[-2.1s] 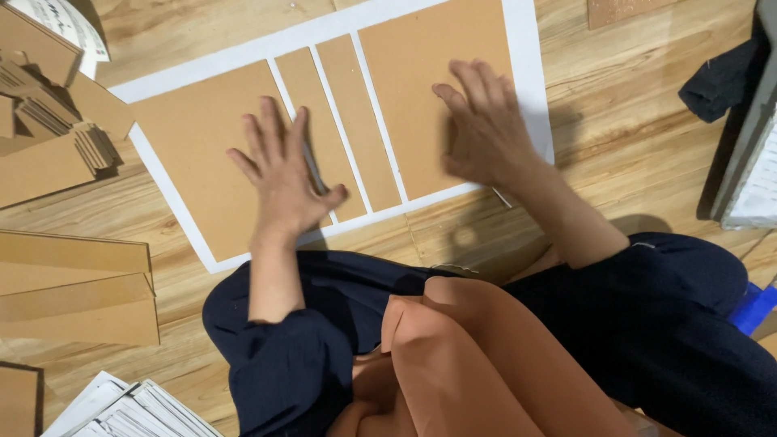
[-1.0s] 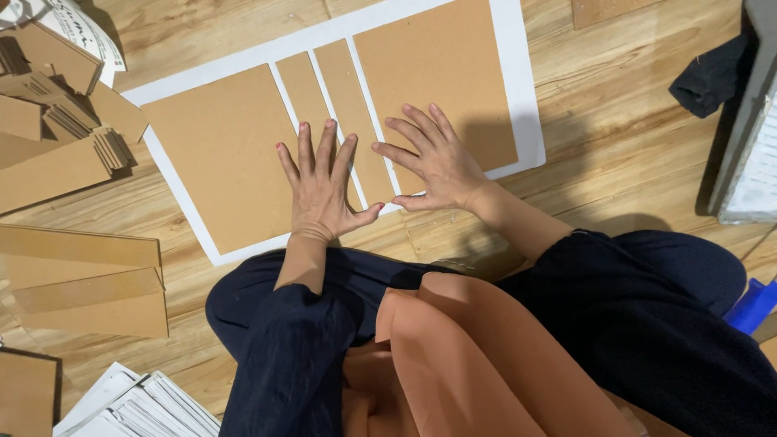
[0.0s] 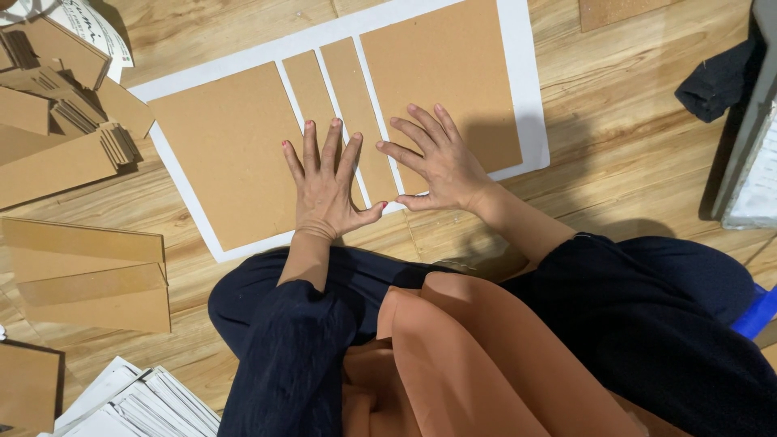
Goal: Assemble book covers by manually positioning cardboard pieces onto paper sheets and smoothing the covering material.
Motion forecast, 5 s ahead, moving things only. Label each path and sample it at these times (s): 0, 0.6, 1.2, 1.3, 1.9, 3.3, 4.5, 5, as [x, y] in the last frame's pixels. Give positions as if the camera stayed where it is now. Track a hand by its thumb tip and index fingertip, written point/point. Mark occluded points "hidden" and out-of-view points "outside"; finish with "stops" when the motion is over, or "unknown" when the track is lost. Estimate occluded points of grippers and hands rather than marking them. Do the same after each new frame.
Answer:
black-and-white cover sheet with glued cardboard panels: [345, 120] [345, 120] [342, 128] [343, 128] [341, 129] [340, 130] [354, 151] [355, 150]
left hand: [385, 203]/[361, 133] [337, 172]/[336, 125] [326, 178]/[303, 92] [327, 180]/[293, 88] [328, 193]/[298, 115] [322, 195]/[296, 113] [377, 213]/[352, 144] [378, 214]/[353, 145]
right hand: [396, 199]/[376, 144] [401, 186]/[386, 136] [376, 164]/[345, 79] [376, 164]/[345, 79] [331, 207]/[325, 151] [363, 203]/[345, 155] [399, 219]/[397, 177] [401, 221]/[399, 175]

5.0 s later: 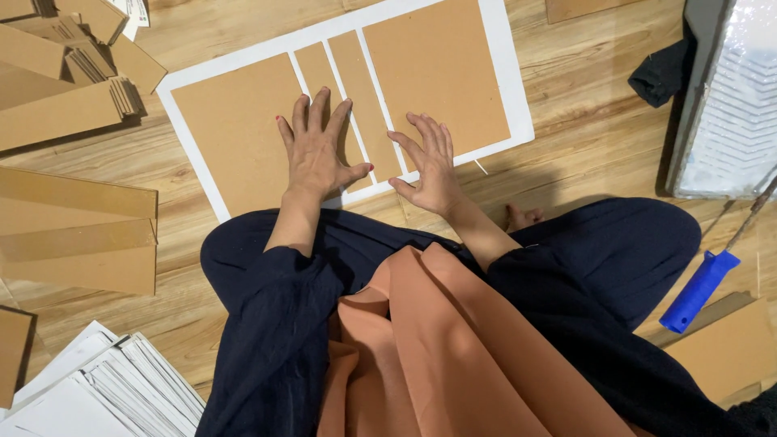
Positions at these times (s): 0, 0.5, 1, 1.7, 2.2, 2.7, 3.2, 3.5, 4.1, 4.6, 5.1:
left hand: [369, 170]/[349, 104] [371, 171]/[348, 103] [370, 170]/[349, 102] [404, 154]/[388, 85] [412, 157]/[387, 86] [413, 156]/[389, 86] [412, 157]/[388, 86] [413, 156]/[389, 87] [410, 157]/[385, 88] [315, 158]/[301, 114] [209, 156]/[176, 159]
right hand: [390, 182]/[389, 135] [390, 181]/[389, 137] [389, 181]/[389, 136] [469, 130]/[502, 88] [489, 123]/[504, 89] [492, 126]/[503, 90] [492, 127]/[504, 91] [491, 128]/[504, 91] [493, 126]/[505, 91] [474, 125]/[495, 90] [512, 96]/[530, 86]

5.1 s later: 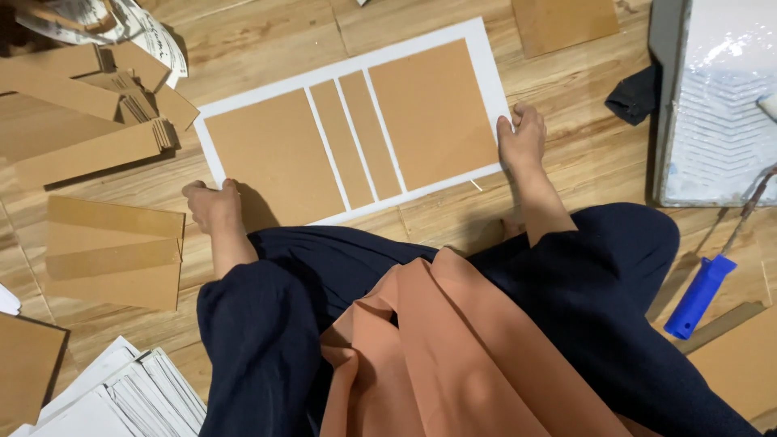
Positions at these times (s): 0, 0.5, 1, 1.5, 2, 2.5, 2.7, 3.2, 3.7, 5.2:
black-and-white cover sheet with glued cardboard panels: [356, 138] [361, 121] [376, 76] [381, 71] [384, 74] [384, 70] [383, 69] [390, 142] [390, 137] [384, 121]
left hand: [230, 182]/[200, 186] [211, 167]/[203, 167] [169, 144]/[164, 146] [162, 137]/[156, 137] [166, 147]/[156, 146] [165, 142]/[157, 140] [167, 141]/[158, 139] [243, 175]/[180, 147] [375, 218]/[365, 150] [385, 189]/[359, 127]
right hand: [500, 118]/[516, 109] [531, 105]/[532, 103] [592, 82]/[592, 79] [603, 83]/[603, 83] [608, 86]/[609, 91] [606, 82]/[605, 86] [602, 79]/[601, 83] [566, 101]/[583, 89] [434, 201]/[431, 140] [419, 176]/[432, 120]

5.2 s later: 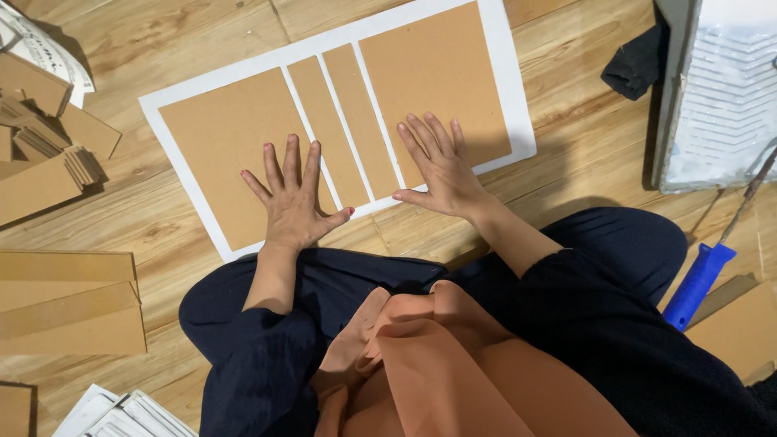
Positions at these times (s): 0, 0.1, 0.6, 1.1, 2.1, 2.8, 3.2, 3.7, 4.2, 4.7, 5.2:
left hand: [355, 212]/[317, 143] [355, 212]/[317, 143] [365, 217]/[310, 141] [431, 208]/[371, 143] unknown
right hand: [392, 194]/[401, 127] [393, 195]/[402, 127] [410, 180]/[438, 106] [420, 190]/[479, 123] [408, 194]/[445, 123] [407, 194]/[445, 123] [407, 193]/[445, 122] [411, 197]/[448, 120] [417, 187]/[445, 121] [410, 186]/[392, 163] [408, 185]/[391, 163]

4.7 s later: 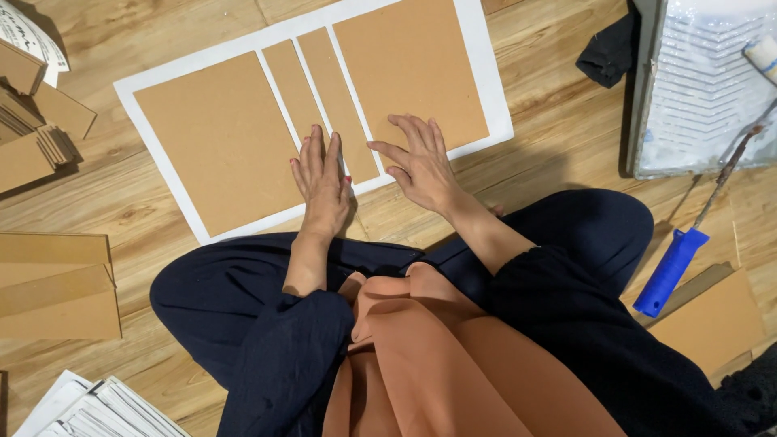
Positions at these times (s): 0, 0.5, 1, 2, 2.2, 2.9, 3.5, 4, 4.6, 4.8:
black-and-white cover sheet with glued cardboard panels: [322, 114] [322, 114] [322, 114] [322, 114] [322, 114] [323, 82] [336, 76] [334, 70] [332, 59] [332, 59]
left hand: [349, 176]/[335, 134] [348, 176]/[336, 134] [349, 177]/[336, 135] [328, 97]/[301, 56] [209, 127]/[158, 115] [117, 159]/[112, 160] [78, 166]/[71, 167] [71, 169]/[66, 170] [63, 164]/[60, 166] [72, 169]/[55, 167]
right hand: [388, 170]/[370, 146] [387, 168]/[368, 146] [388, 168]/[370, 146] [335, 113]/[331, 59] [444, 57]/[475, 24] [530, 46]/[535, 37] [576, 37]/[583, 35] [581, 32]/[585, 33] [586, 22]/[587, 24] [588, 29]/[593, 32]

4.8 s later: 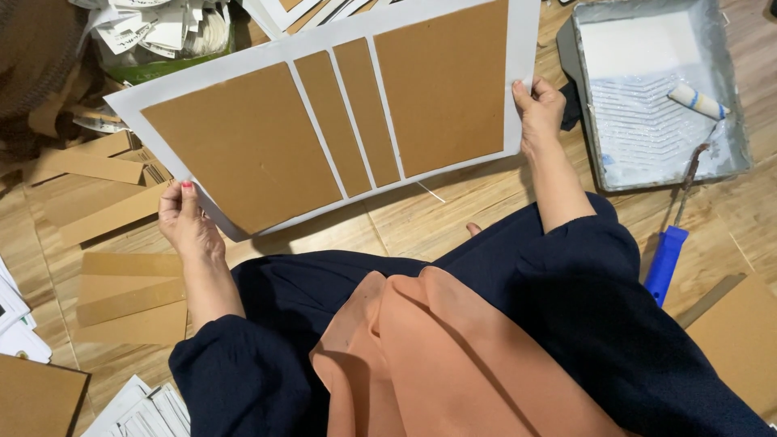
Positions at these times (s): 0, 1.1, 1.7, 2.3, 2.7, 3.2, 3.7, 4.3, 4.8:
black-and-white cover sheet with glued cardboard panels: [352, 120] [403, 152] [346, 133] [342, 162] stops
black cloth: [569, 104] [569, 104] [569, 104] [569, 104] [563, 107] [340, 158] [311, 157] [219, 118] [260, 101]
left hand: [189, 185]/[180, 183] [454, 179]/[448, 125] [231, 177]/[203, 181] [366, 208]/[347, 175] [363, 208]/[340, 178] [364, 208]/[339, 178] [363, 213]/[338, 182] [370, 235]/[358, 196] [371, 225]/[352, 186]
right hand: [513, 83]/[517, 84] [503, 104]/[491, 100] [480, 129]/[470, 115] [411, 163]/[416, 140] [553, 121]/[550, 120] [375, 180]/[362, 177] [341, 178]/[336, 174] [242, 149]/[234, 143] [269, 132]/[265, 124]

